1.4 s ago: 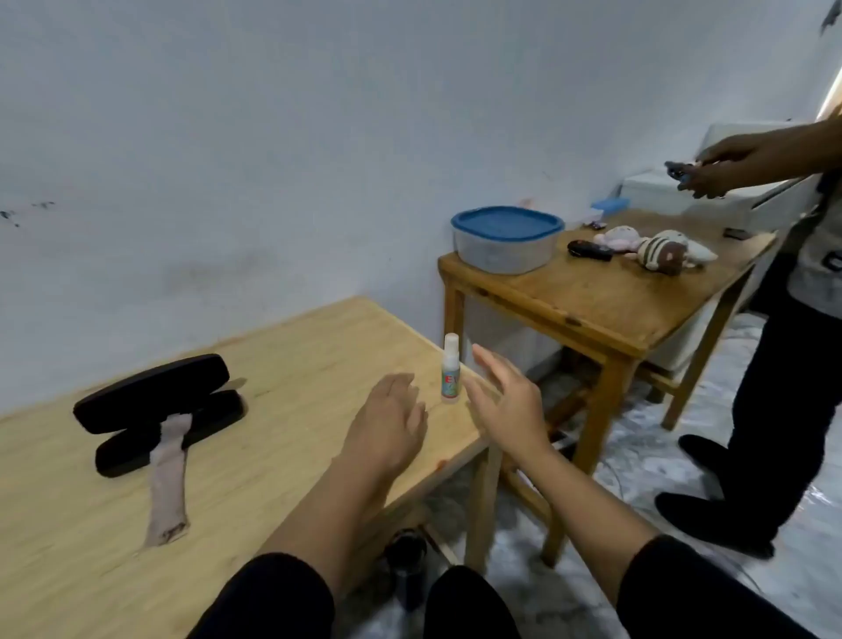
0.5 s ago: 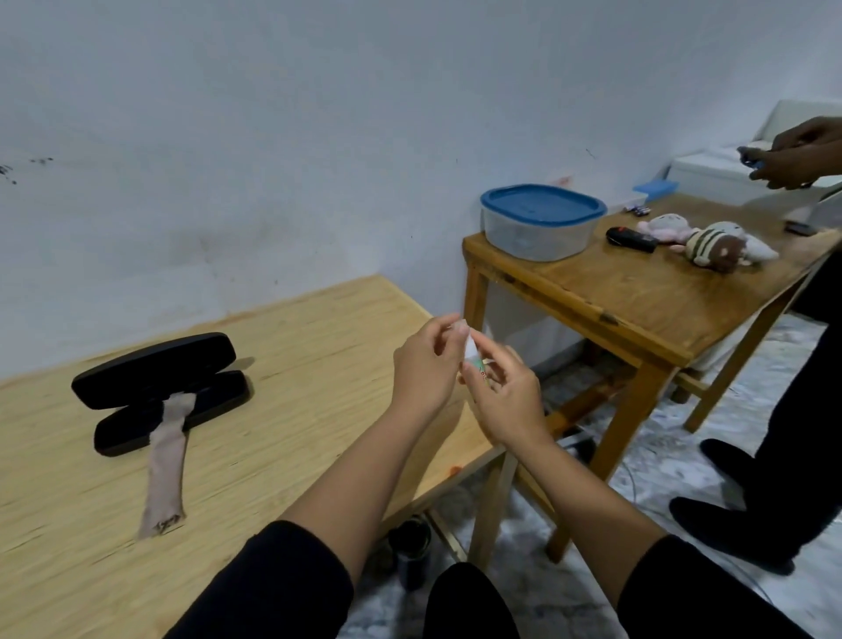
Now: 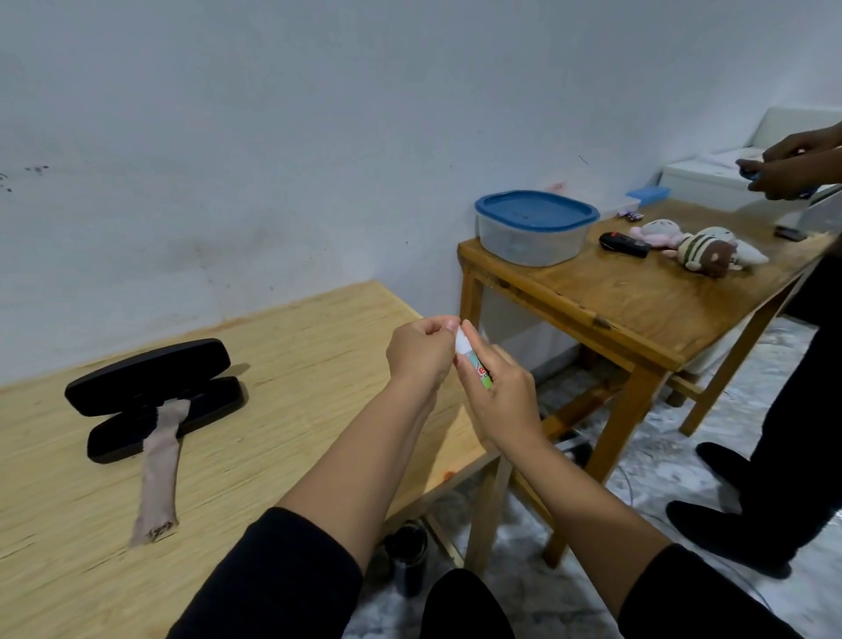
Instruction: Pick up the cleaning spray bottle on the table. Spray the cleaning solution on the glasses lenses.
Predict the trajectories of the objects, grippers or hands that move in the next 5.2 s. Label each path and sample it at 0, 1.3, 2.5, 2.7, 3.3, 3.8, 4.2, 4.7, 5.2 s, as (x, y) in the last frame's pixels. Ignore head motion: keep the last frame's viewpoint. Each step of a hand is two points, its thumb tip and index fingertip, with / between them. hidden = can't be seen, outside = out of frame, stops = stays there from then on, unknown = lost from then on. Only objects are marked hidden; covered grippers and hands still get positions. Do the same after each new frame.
small white spray bottle with colorful label: (474, 361) (495, 366) (253, 378) (114, 445) outside outside outside outside outside
small clear bottle cap: (455, 328) (453, 392) hidden hidden hidden hidden hidden hidden hidden
left hand: (448, 321)/(458, 319) (457, 387)/(452, 376) (78, 419)/(54, 408) outside outside outside outside outside outside
right hand: (459, 356)/(467, 317) (482, 362)/(481, 328) (244, 365)/(233, 323) (103, 432)/(91, 380) outside outside outside outside outside

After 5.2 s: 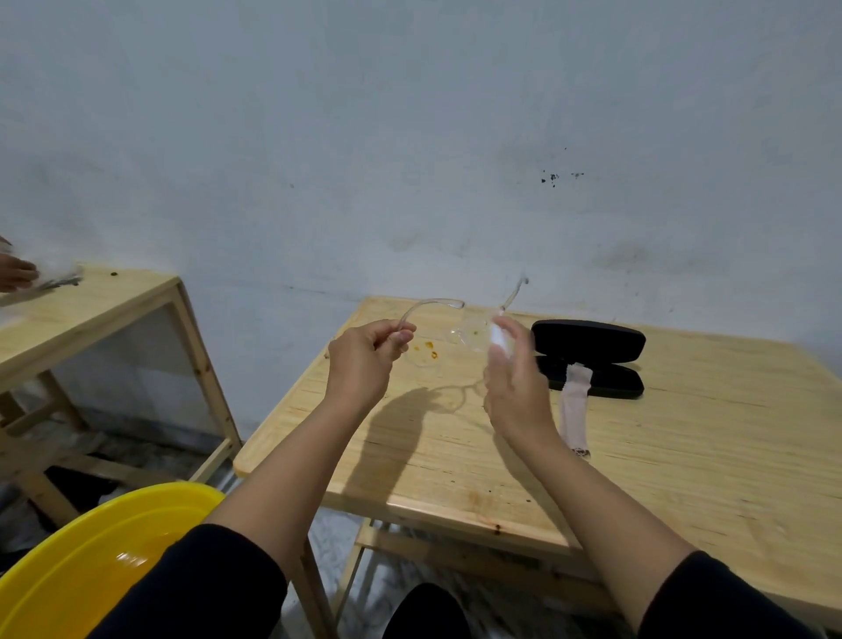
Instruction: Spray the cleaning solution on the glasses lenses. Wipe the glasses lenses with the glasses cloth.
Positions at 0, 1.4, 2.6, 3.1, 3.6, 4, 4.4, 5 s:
small white spray bottle with colorful label: (500, 345) (571, 367) outside outside stops
clear-framed glasses: (450, 329) (493, 305) (791, 374) (781, 375) (734, 346) (551, 321) (458, 333) (470, 344)
left hand: (403, 329)/(414, 328) (439, 300)/(449, 296) (734, 346)/(751, 350) (730, 347)/(735, 347) (684, 315)/(687, 314) (505, 303)/(512, 304) (416, 321)/(423, 320) (429, 331)/(435, 328)
right hand: (494, 344)/(488, 318) (574, 343)/(577, 316) outside outside outside (677, 380)/(685, 354) (579, 370)/(576, 356) (569, 373)/(569, 391)

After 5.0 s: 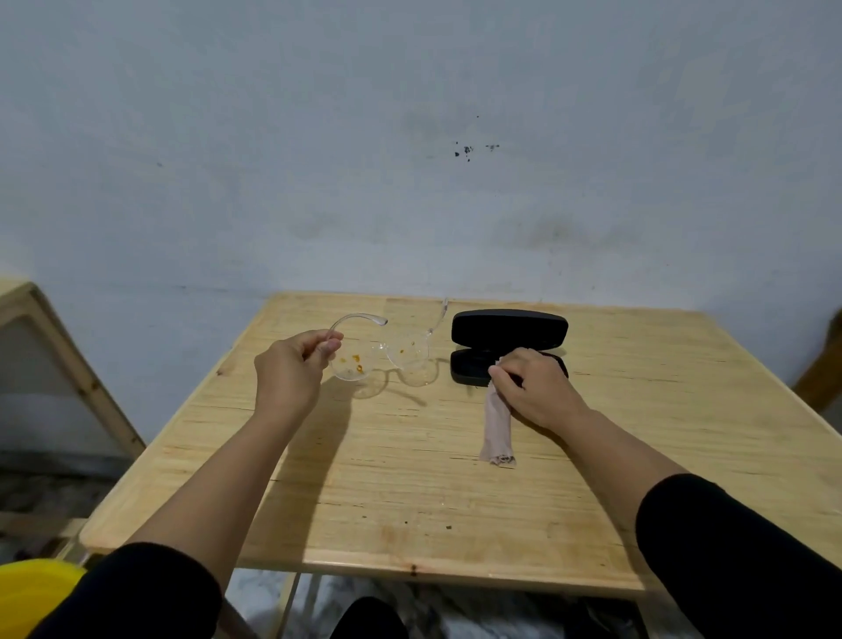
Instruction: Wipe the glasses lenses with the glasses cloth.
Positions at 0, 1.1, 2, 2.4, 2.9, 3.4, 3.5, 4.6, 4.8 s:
clear-framed glasses: (384, 348) (457, 378) (511, 392) (499, 389) (517, 390) (531, 393) (534, 393) (500, 390) (515, 393)
pinkish-beige glasses cloth: (497, 416) (519, 388) (547, 409) (536, 411) (546, 414) (573, 408) (575, 407) (547, 430) (563, 403)
left hand: (333, 339)/(341, 334) (403, 361)/(413, 356) (454, 389)/(462, 376) (442, 377)/(453, 366) (461, 381)/(471, 369) (468, 385)/(481, 372) (462, 386)/(483, 370) (427, 378)/(455, 356) (437, 391)/(468, 367)
right hand: (494, 369)/(495, 387) (527, 375)/(518, 379) (556, 384)/(568, 375) (539, 390)/(545, 378) (554, 396)/(547, 393) (573, 391)/(588, 403) (580, 388)/(588, 395) (556, 414)/(545, 409) (573, 400)/(573, 385)

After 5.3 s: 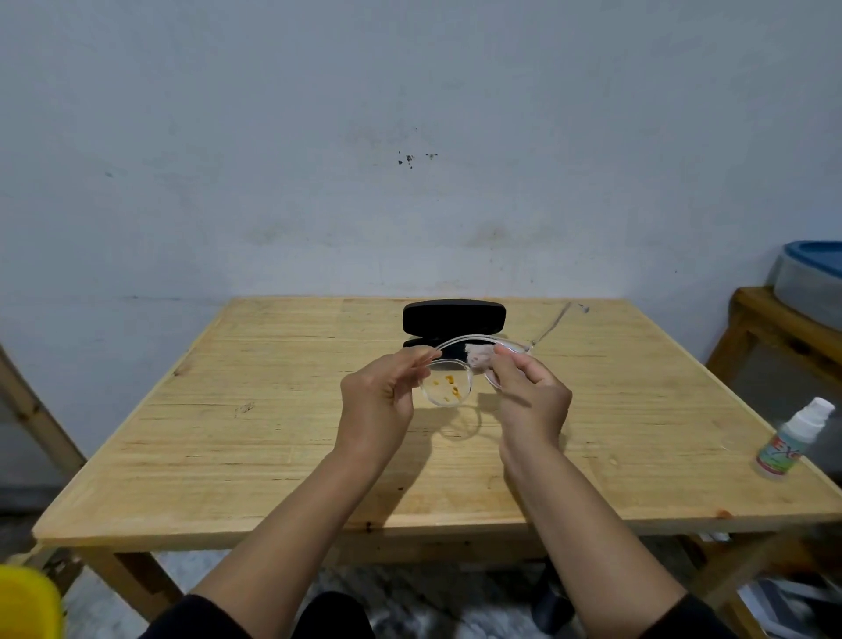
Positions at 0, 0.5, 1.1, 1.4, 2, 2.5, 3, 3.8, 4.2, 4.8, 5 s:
clear-framed glasses: (474, 365) (451, 368) (458, 363) (482, 362) (456, 360) (436, 364) (434, 357) (441, 356) (441, 363) (472, 360) (465, 359)
pinkish-beige glasses cloth: (483, 356) (467, 386) (496, 362) (514, 351) (466, 370) (464, 396) (447, 402) (421, 391) (406, 400) (434, 371) (424, 388)
left hand: (396, 376)/(428, 344) (378, 374)/(405, 350) (389, 374)/(413, 351) (409, 380)/(438, 356) (380, 370)/(411, 347) (377, 359)/(391, 347) (375, 365)/(386, 351) (399, 374)/(402, 365) (390, 367)/(395, 361) (421, 377)/(430, 372) (414, 377)/(425, 370)
right hand: (492, 355)/(496, 349) (478, 371)/(467, 376) (515, 361)/(506, 352) (519, 349)/(529, 337) (475, 357)/(464, 359) (475, 394)/(470, 386) (458, 408)/(453, 400) (432, 384)/(432, 376) (413, 395)/(405, 391) (440, 374)/(439, 362) (428, 381)/(420, 370)

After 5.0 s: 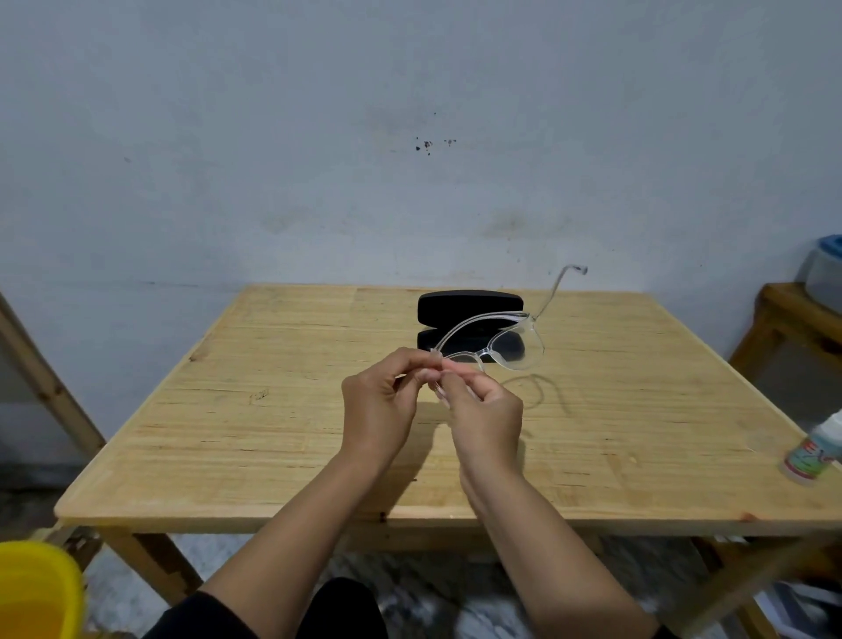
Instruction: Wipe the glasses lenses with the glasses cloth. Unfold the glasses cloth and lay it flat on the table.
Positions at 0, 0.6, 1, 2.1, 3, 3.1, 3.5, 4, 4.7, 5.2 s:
clear-framed glasses: (483, 350) (461, 346) (493, 347) (470, 337) (460, 348) (458, 348) (403, 335) (274, 378) stops
pinkish-beige glasses cloth: (441, 379) (438, 378) (468, 360) (458, 362) (422, 387) (423, 388) (417, 381) (415, 395) (412, 390) (446, 378)
left hand: (431, 368)/(442, 361) (409, 359)/(413, 355) (448, 380)/(459, 374) (426, 368)/(430, 364) (403, 356)/(409, 352) (398, 355)/(402, 350) (339, 357)/(340, 349) (183, 401)/(193, 391) (199, 419)/(215, 382) (418, 381)/(414, 356)
right hand: (445, 372)/(437, 361) (451, 368)/(441, 362) (478, 364)/(477, 352) (467, 360)/(460, 348) (430, 381)/(419, 372) (434, 384)/(423, 374) (429, 377)/(421, 366) (424, 394)/(421, 386) (423, 389)/(419, 378) (442, 378)/(448, 363)

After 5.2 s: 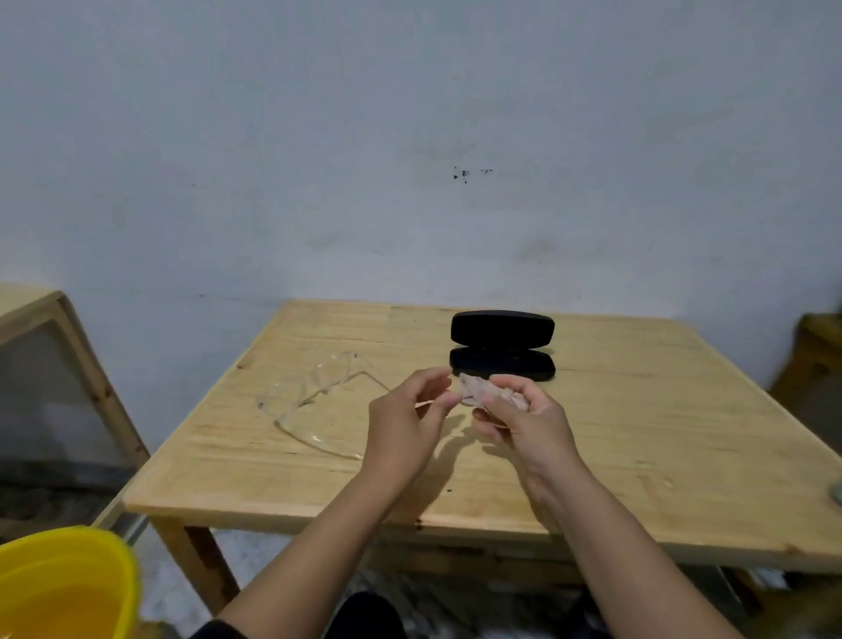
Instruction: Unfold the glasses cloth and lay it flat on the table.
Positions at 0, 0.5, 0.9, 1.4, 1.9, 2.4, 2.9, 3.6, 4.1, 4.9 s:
pinkish-beige glasses cloth: (484, 393) (484, 400) (482, 381) (508, 371) (534, 379) (531, 382) (531, 368) (522, 445) (526, 448) (521, 438)
left hand: (459, 394)/(454, 370) (471, 366)/(476, 374) (488, 362)/(488, 366) (482, 339)/(483, 329) (469, 326)/(499, 329) (474, 337)/(467, 325) (482, 309)/(480, 315) (488, 490)/(484, 481) (485, 384)/(485, 389) (503, 376)/(495, 376)
right hand: (481, 392)/(486, 378) (501, 393)/(499, 387) (481, 389)/(483, 385) (539, 347)/(539, 354) (566, 327)/(564, 330) (587, 327)/(586, 330) (599, 329)/(597, 331) (583, 490)/(578, 490) (582, 402)/(573, 398) (549, 379)/(551, 381)

